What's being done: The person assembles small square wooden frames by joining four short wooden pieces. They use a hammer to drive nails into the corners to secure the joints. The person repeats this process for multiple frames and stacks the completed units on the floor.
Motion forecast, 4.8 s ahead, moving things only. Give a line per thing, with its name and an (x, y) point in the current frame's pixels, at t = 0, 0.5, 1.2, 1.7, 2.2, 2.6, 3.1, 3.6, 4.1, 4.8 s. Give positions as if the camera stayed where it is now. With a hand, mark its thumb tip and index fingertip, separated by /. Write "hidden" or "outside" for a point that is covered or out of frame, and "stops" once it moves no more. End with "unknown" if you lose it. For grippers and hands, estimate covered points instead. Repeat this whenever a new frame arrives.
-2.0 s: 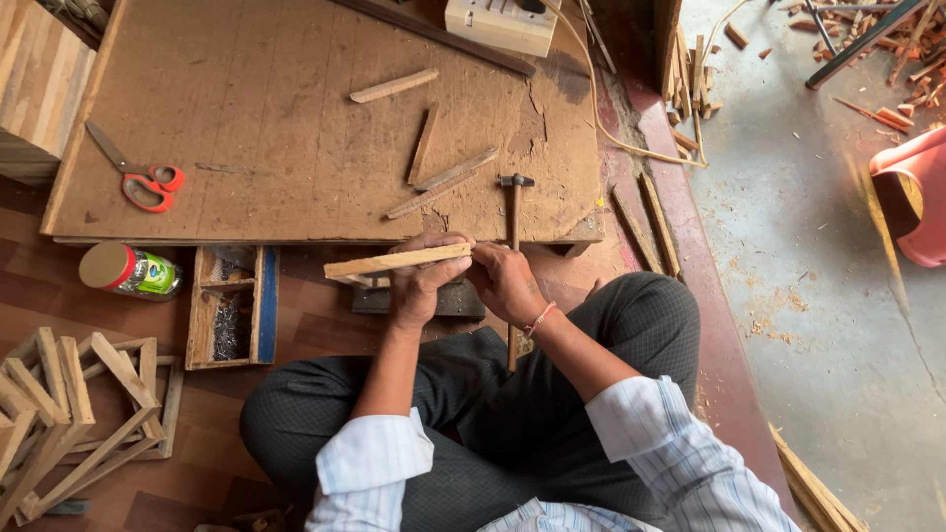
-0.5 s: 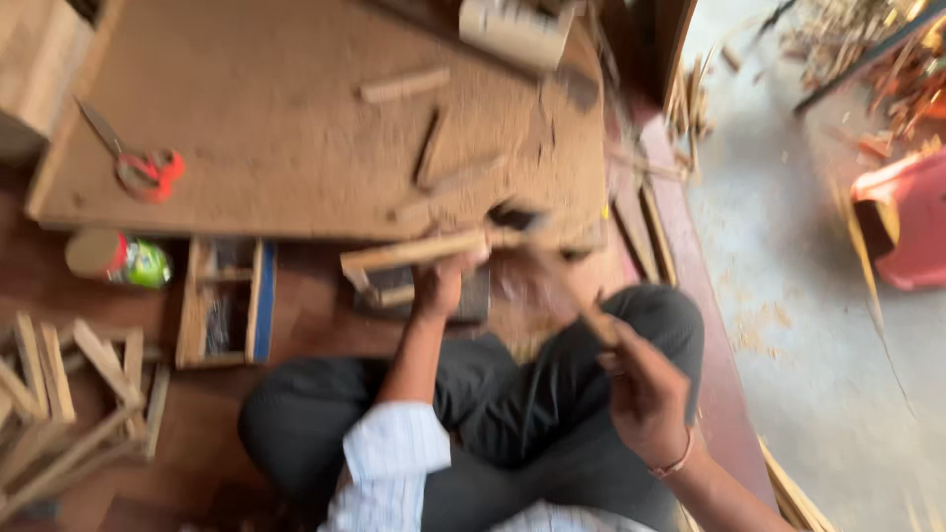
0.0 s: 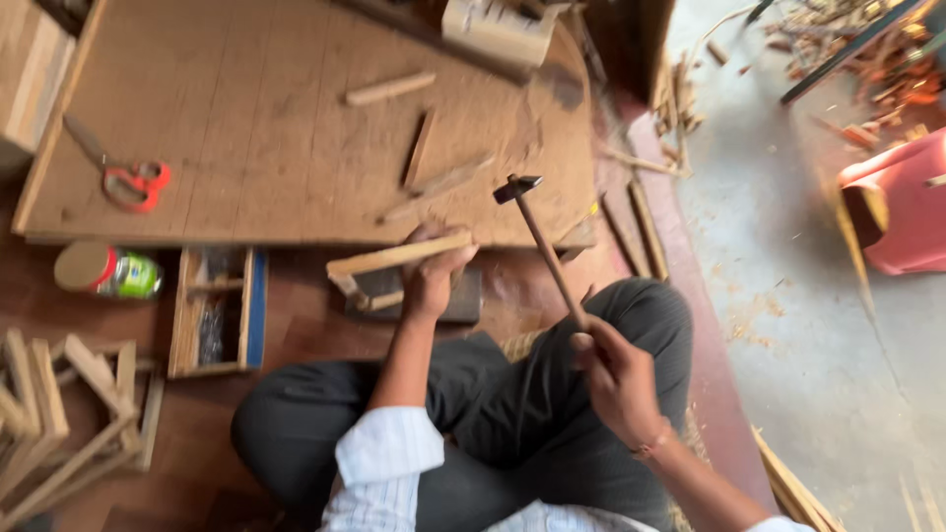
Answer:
hammer with wooden handle: (550, 257) (539, 225) (529, 226) (529, 226) (529, 226) (529, 226) (529, 226) (529, 226) (540, 267) (534, 291)
rectangular wooden frame: (396, 266) (414, 259) (401, 264) (393, 261) (391, 265) (390, 266) (392, 266) (393, 272) stops
left hand: (466, 246)/(465, 236) (455, 236)/(453, 223) (452, 254)/(447, 229) (439, 258)/(436, 241) (454, 272)/(451, 253) (456, 272)/(452, 254) (456, 272)/(454, 256) (458, 266)/(451, 255) (456, 254)/(443, 253) (459, 254)/(451, 250)
right hand: (577, 339)/(572, 323) (514, 274)/(542, 247) (477, 275)/(476, 249) (455, 278)/(458, 265) (457, 272)/(457, 263) (455, 272)/(453, 258) (458, 272)/(455, 258) (493, 264)/(516, 239) (582, 342)/(583, 314) (590, 357)/(588, 325)

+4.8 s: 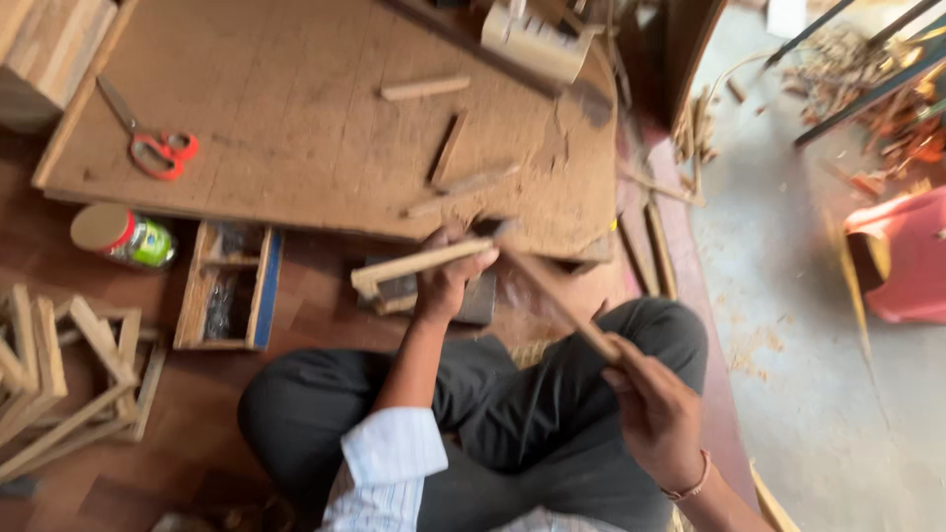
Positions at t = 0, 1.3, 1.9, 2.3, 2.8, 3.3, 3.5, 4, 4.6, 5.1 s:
hammer with wooden handle: (559, 299) (523, 269) stops
rectangular wooden frame: (420, 270) (441, 276) (472, 256) (529, 227) (518, 227) (56, 278) outside hidden hidden hidden
left hand: (488, 254)/(481, 250) (530, 273)/(531, 254) (548, 287)/(549, 269) (549, 283)/(541, 255) (439, 265)/(442, 248) (68, 370)/(57, 363) outside unknown
right hand: (612, 369)/(613, 337) (538, 276)/(542, 256) (628, 259)/(655, 239) (613, 276)/(607, 253) (589, 307)/(617, 266) (569, 273)/(572, 255) (564, 278)/(570, 262) (564, 281)/(567, 266) (589, 276)/(596, 261) (714, 272)/(706, 266)

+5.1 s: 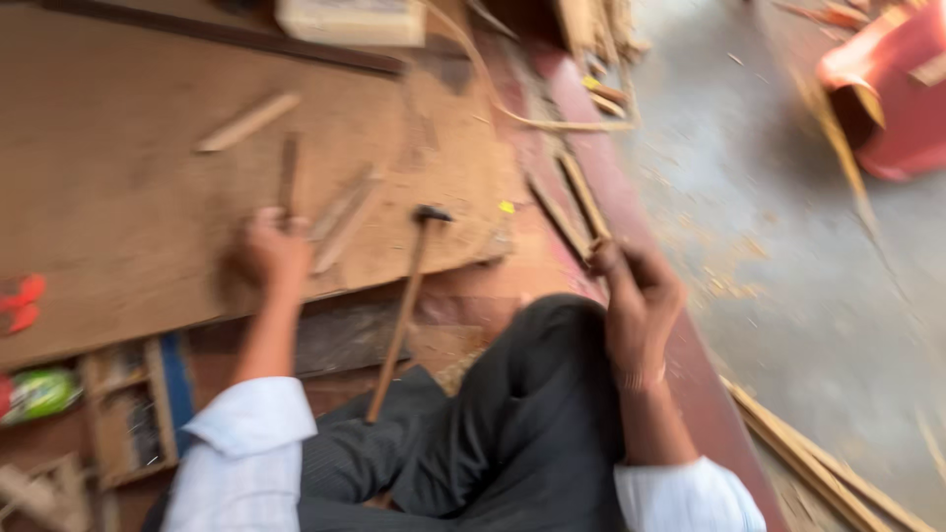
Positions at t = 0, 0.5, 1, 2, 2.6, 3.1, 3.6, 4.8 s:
hammer with wooden handle: (404, 310) (404, 310) (404, 310) (404, 310) (404, 310) (404, 310) (401, 307) (406, 339)
short dark wooden strip: (290, 177) (289, 183) (293, 226) hidden hidden hidden hidden hidden
long wooden strip: (556, 214) (559, 219) (578, 201) (288, 332) (272, 342) (270, 345) (267, 354) (273, 337)
left hand: (303, 212)/(281, 205) (296, 215)/(282, 204) (287, 246)/(294, 243) (323, 345)/(303, 331) (302, 353)/(299, 328) (302, 350)/(297, 327) (299, 349)/(291, 338) (301, 336)/(295, 327)
right hand: (599, 259)/(592, 251) (589, 264)/(597, 261) (628, 235)/(630, 226) (344, 336)/(337, 315) (328, 344)/(312, 329) (326, 345)/(312, 331) (377, 337)/(391, 317) (462, 426)/(453, 396)

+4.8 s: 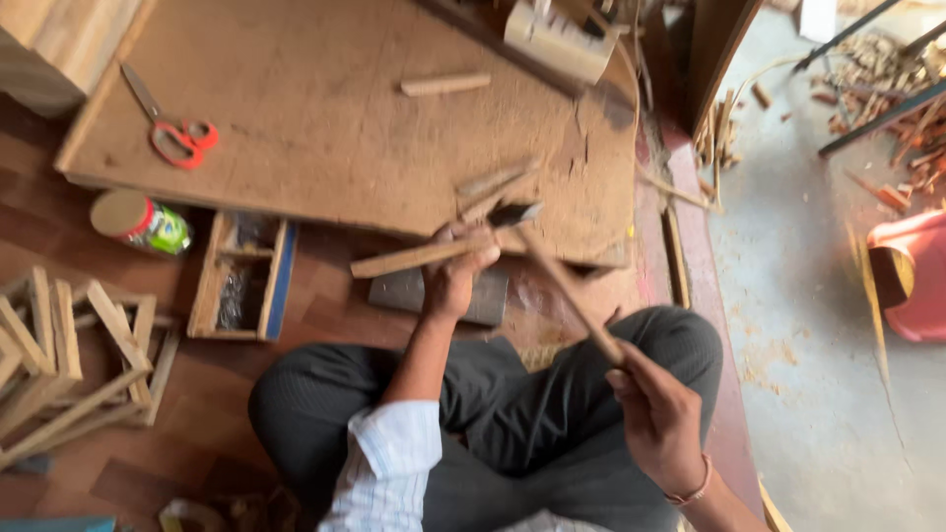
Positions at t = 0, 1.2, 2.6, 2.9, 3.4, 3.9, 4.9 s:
hammer with wooden handle: (566, 288) (550, 275) (541, 286) stops
long wooden strip: (423, 254) (460, 248) (580, 196) stops
short pale wooden strip: (497, 195) (497, 195) (500, 208) (502, 217) (450, 219) hidden hidden
long wooden strip: (677, 257) (677, 257) (678, 256) (697, 253) (566, 259) (426, 265) (403, 260)
left hand: (490, 250)/(484, 242) (448, 216)/(462, 203) (497, 233)/(493, 223) (502, 232)/(501, 230) (497, 253)/(499, 245) (488, 276)/(480, 257) (471, 268)/(473, 247)
right hand: (612, 368)/(614, 340) (544, 304)/(533, 304) (689, 290)/(695, 294) (714, 283)/(701, 283) (642, 271)/(635, 248) (489, 285)/(496, 274) (472, 275)/(472, 257)

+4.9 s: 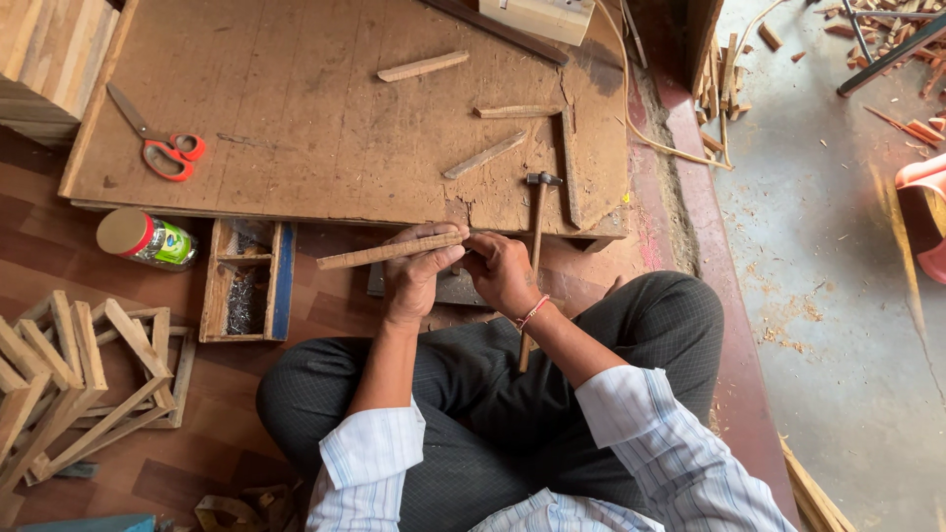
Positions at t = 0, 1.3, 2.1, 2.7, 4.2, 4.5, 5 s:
hammer with wooden handle: (534, 259) (530, 263) (527, 265) (534, 261) (516, 275) stops
short dark wooden strip: (520, 111) (520, 111) (520, 111) (520, 111) (396, 241) (391, 250) (385, 263)
long wooden strip: (571, 167) (571, 167) (571, 167) (571, 167) (442, 220) (442, 229) (439, 247)
long wooden strip: (392, 250) (389, 243) (390, 242) (403, 205) (441, 271) (413, 268) (415, 265)
left hand: (454, 252)/(453, 231) (457, 234)/(445, 228) (458, 238)/(454, 227) (474, 235)/(469, 227) (402, 223)/(391, 221) (492, 243)/(490, 235) (506, 254)/(509, 235)
right hand: (459, 259)/(456, 241) (585, 331)/(583, 298) (579, 328)/(579, 298) (534, 281)/(528, 278) (502, 234)/(507, 219) (502, 251)/(507, 236) (505, 261)/(508, 249)

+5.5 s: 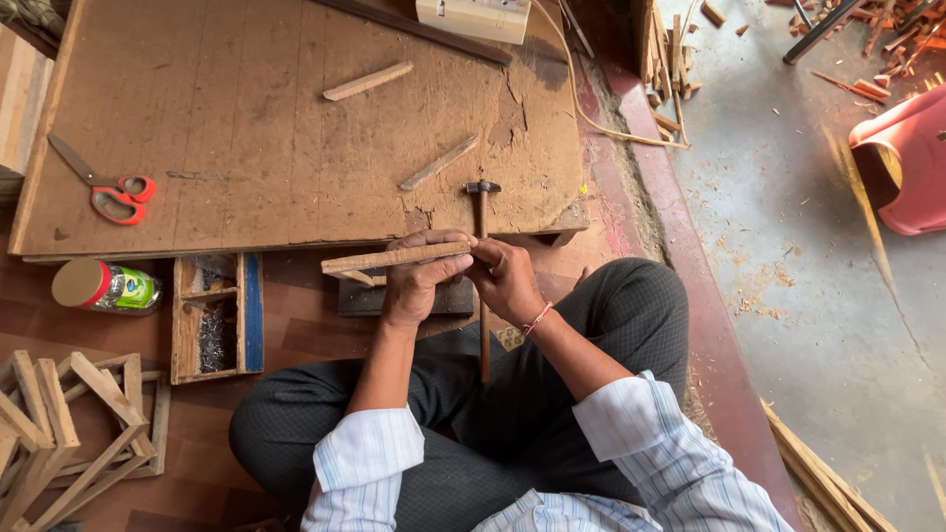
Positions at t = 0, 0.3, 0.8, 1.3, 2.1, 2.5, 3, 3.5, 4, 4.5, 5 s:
hammer with wooden handle: (483, 278) (483, 278) (483, 278) (515, 242) (535, 281) (547, 281) (523, 240) (513, 224) stops
long wooden strip: (396, 257) (398, 256) (399, 254) (398, 248) (398, 249) (399, 248) (388, 244) (420, 279) hidden hidden hidden
short pale wooden strip: hidden hidden hidden hidden hidden hidden hidden (448, 234) (330, 273) stops
long wooden strip: (375, 281) (376, 281) (378, 279) (373, 281) (374, 289) (376, 289) (383, 291) (343, 230) (371, 255) stops
left hand: (464, 260)/(464, 240) (463, 257)/(463, 239) (462, 257)/(464, 239) (461, 254)/(465, 239) (463, 249)/(465, 238) (464, 249)/(468, 241) (466, 250)/(465, 240) (338, 242)/(343, 237) (433, 265)/(427, 245) (435, 260)/(434, 242) (437, 261)/(439, 245)
right hand: (462, 264)/(464, 253) (463, 263)/(464, 252) (465, 266)/(468, 249) (527, 299)/(515, 294) (579, 346)/(579, 316) (588, 336)/(587, 306) (517, 269)/(510, 270) (463, 271)/(466, 250) (445, 267)/(443, 249) (444, 262)/(436, 243) (441, 262)/(436, 245)

